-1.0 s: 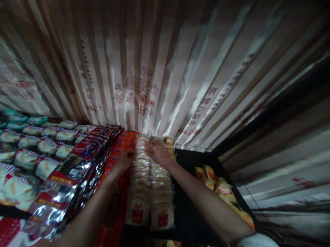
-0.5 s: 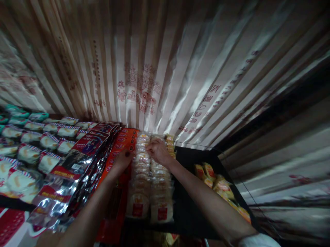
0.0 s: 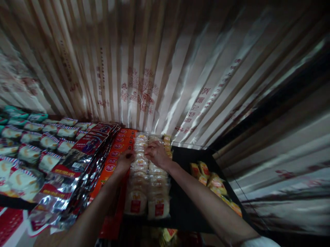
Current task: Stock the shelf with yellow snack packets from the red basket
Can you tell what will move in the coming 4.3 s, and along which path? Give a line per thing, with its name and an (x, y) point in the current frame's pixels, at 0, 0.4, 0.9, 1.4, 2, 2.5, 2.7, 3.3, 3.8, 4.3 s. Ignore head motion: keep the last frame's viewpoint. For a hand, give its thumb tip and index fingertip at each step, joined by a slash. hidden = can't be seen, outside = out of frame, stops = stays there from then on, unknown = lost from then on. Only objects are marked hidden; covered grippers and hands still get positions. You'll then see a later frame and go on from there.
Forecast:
left hand: (136, 155)/(135, 156) (135, 160)/(134, 162) (136, 161)/(136, 161) (134, 168)/(130, 171) (133, 166)/(129, 168) (134, 172)/(132, 172) (134, 172)/(130, 172) (130, 183)/(129, 181) (128, 186)/(126, 189) (130, 187)/(130, 188)
right hand: (145, 156)/(145, 155) (147, 155)/(146, 156) (144, 158)/(144, 156) (146, 159)/(146, 161) (145, 165)/(145, 166) (142, 168)/(144, 166) (143, 173)/(145, 173) (142, 172)/(144, 171) (142, 174)/(143, 173) (142, 177)/(143, 173)

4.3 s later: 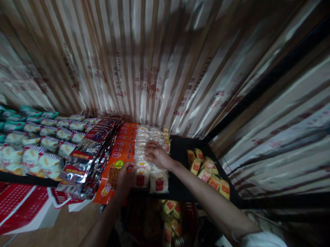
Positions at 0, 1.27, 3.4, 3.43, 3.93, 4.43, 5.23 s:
left hand: (135, 167)/(135, 168) (152, 126)/(154, 129) (154, 134)/(154, 135) stops
right hand: (145, 159)/(146, 157) (159, 126)/(158, 128) (158, 130)/(158, 129) (158, 130)/(158, 129) (159, 134)/(159, 135) (159, 134)/(159, 133) (160, 137)/(160, 136)

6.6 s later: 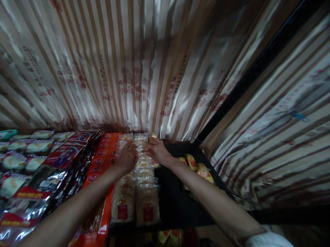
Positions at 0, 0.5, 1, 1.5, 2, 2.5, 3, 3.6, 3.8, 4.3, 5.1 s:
left hand: (136, 157)/(138, 158) (138, 163)/(137, 164) (136, 160)/(137, 161) (139, 174)/(139, 177) (137, 168)/(139, 169) (141, 170)/(140, 171) (137, 172)/(138, 172) (135, 173)/(137, 172) (139, 184)/(140, 180) (143, 240)/(150, 219) (161, 210)/(166, 202)
right hand: (145, 154)/(146, 154) (147, 157)/(148, 158) (146, 162)/(147, 161) (146, 163)/(147, 163) (146, 162)/(147, 161) (150, 168)/(150, 169) (151, 169)/(152, 167) (156, 183)/(155, 185) (155, 181)/(154, 181) (159, 185)/(157, 183) (172, 161)/(164, 156)

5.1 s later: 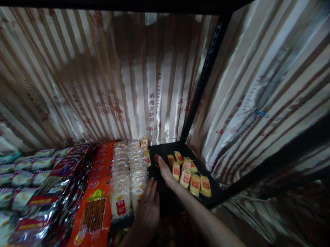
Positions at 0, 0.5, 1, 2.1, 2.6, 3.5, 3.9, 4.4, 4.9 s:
yellow snack packet with red label: (206, 186) (206, 186) (206, 186) (205, 186) (206, 188) (178, 179) (151, 167) (148, 162) (148, 163)
left hand: (152, 198)/(157, 192) (159, 192)/(159, 188) (159, 197)/(162, 195) (187, 240)/(192, 232) (191, 236)/(196, 230) (180, 204)/(178, 191) (161, 185)/(154, 176) (157, 180)/(151, 175) unknown

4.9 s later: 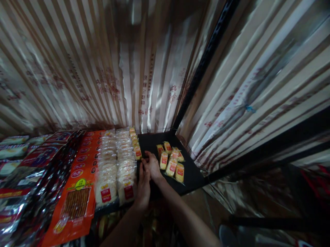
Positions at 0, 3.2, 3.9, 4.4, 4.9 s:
yellow snack packet with red label: (160, 150) (156, 153) (145, 160) (138, 163) (138, 168)
right hand: (144, 158)/(144, 152) (159, 151)/(154, 151) (147, 159)/(146, 158) (141, 165)/(141, 158) (146, 165)/(145, 159)

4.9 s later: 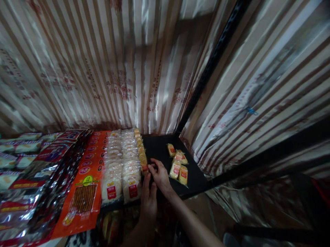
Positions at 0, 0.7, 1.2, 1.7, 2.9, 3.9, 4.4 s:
yellow snack packet with red label: (144, 167) (147, 173) (147, 173) (147, 173) (147, 173) hidden hidden
yellow snack packet with red label: (175, 171) (180, 168) (168, 176) (153, 178) (146, 169) stops
yellow snack packet with red label: (178, 158) (178, 158) (178, 158) (178, 158) (178, 158) (171, 162) (153, 181)
right hand: (151, 165)/(150, 160) (178, 168)/(183, 159) (168, 173)/(170, 162) (155, 178)/(152, 169) (148, 174)/(147, 163) (175, 157)/(175, 154) (156, 175)/(152, 169)

